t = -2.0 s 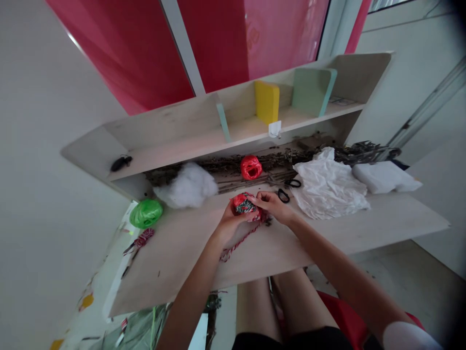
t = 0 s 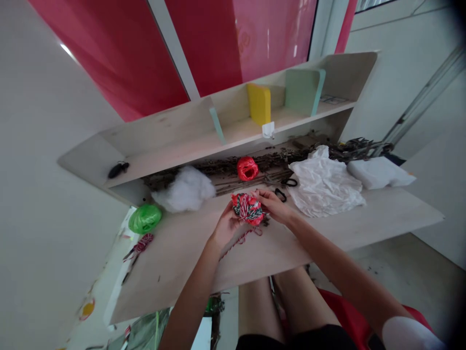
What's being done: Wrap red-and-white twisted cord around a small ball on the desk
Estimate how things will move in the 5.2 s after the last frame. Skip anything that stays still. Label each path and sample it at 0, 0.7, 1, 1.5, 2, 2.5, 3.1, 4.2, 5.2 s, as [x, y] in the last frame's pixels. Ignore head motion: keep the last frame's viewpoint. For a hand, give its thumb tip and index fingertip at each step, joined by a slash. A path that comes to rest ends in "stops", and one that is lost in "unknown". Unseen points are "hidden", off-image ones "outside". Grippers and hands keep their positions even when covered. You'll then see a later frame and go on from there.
cord-wrapped red ball: [248, 208] [243, 207] [238, 205] [241, 209] [240, 207] [240, 207] [243, 204] [238, 206] [239, 207]
left hand: [240, 216]/[239, 203] [248, 208]/[241, 198] [234, 205]/[232, 202] [234, 210]/[234, 205] [230, 208]/[230, 204] [229, 206]/[229, 203] [231, 199]/[237, 195] [233, 204]/[234, 203] [226, 207]/[227, 203]

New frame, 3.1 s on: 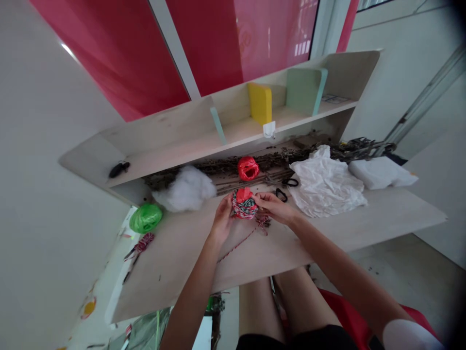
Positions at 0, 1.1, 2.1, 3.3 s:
left hand: [232, 199]/[238, 195] [234, 204]/[235, 203] [227, 207]/[228, 203] [242, 202]/[241, 195]

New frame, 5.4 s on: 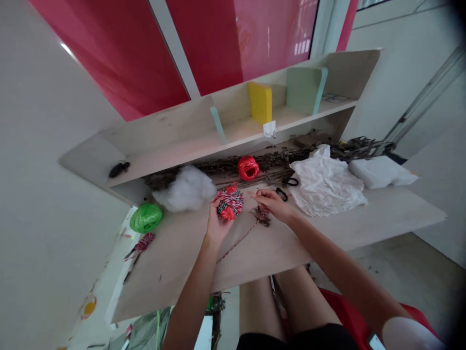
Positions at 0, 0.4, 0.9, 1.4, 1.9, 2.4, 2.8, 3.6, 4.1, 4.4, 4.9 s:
cord-wrapped red ball: [229, 203] [233, 204] [233, 203] [242, 201] [240, 201] [232, 198] [235, 200] [236, 202] [241, 204] stops
left hand: [222, 199]/[224, 195] [224, 199]/[229, 194] [223, 200]/[226, 191] [232, 199]/[231, 192] [241, 201]/[241, 197] [223, 194]/[235, 190] [224, 195]/[236, 192] [227, 197]/[236, 194] [228, 196]/[241, 200] stops
right hand: [252, 195]/[262, 202] [252, 196]/[262, 202] [249, 198]/[259, 206] [252, 198]/[260, 207] [247, 204]/[251, 214] [247, 203]/[247, 211] [248, 200]/[249, 208] [248, 201]/[254, 208] stops

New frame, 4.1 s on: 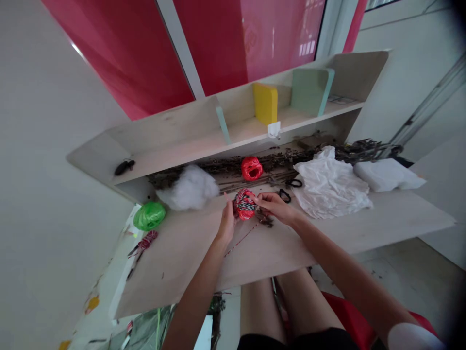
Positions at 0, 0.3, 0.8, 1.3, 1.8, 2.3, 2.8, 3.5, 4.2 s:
cord-wrapped red ball: [245, 204] [242, 205] [244, 205] [249, 202] [240, 201] [232, 199] [220, 197] [211, 197] [179, 211]
red-and-white twisted cord: [253, 227] [255, 228] [253, 228] [254, 227] [251, 229] [247, 227] [239, 200] [247, 204] [260, 200]
left hand: [232, 196]/[244, 200] [235, 197]/[242, 197] [234, 196]/[244, 196] [240, 199]/[244, 194] [242, 199]/[242, 194] [230, 196]/[232, 191] [215, 193]/[213, 188] [203, 195]/[202, 189] [162, 219]/[170, 202]
right hand: [253, 199]/[261, 207] [253, 200]/[259, 207] [252, 200]/[260, 208] [252, 202]/[263, 205] [253, 200]/[257, 209] [252, 206]/[255, 213] [258, 194]/[260, 198] [273, 177]/[266, 189] [293, 169]/[289, 178]

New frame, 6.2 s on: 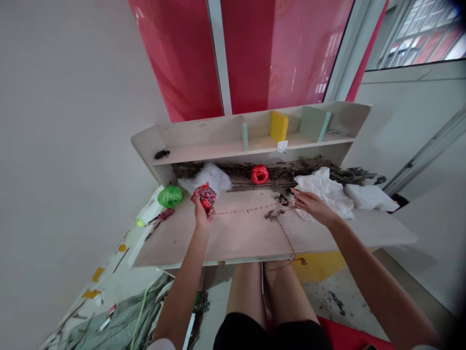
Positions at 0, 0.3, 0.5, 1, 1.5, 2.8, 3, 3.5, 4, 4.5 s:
cord-wrapped red ball: hidden [213, 196] [219, 190] [237, 181] [241, 186] [249, 189] [249, 188] [251, 189] [253, 192] [251, 193]
red-and-white twisted cord: [266, 206] [266, 206] [263, 212] [271, 191] stops
right hand: [294, 194]/[290, 198] [288, 201]/[291, 195] [262, 210]/[262, 201] [261, 181]/[260, 186] [264, 183]/[264, 187] [265, 182]/[269, 190] [265, 183]/[268, 190] [262, 184]/[266, 192] [259, 186]/[265, 193] [258, 187]/[262, 195]

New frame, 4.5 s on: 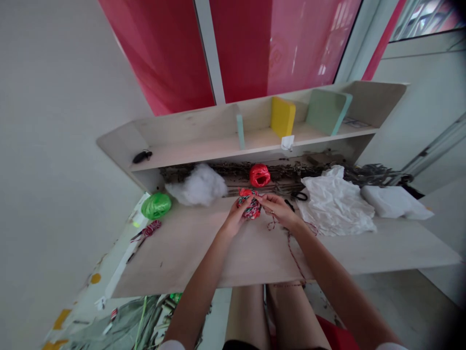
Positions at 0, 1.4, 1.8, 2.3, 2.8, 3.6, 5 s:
red-and-white twisted cord: [275, 223] [290, 241] stops
left hand: [251, 198]/[253, 196] [239, 196]/[244, 192] [240, 196]/[245, 192] [248, 196]/[250, 195] [257, 202]/[253, 197] [238, 195]/[242, 190] [245, 195]/[249, 199]

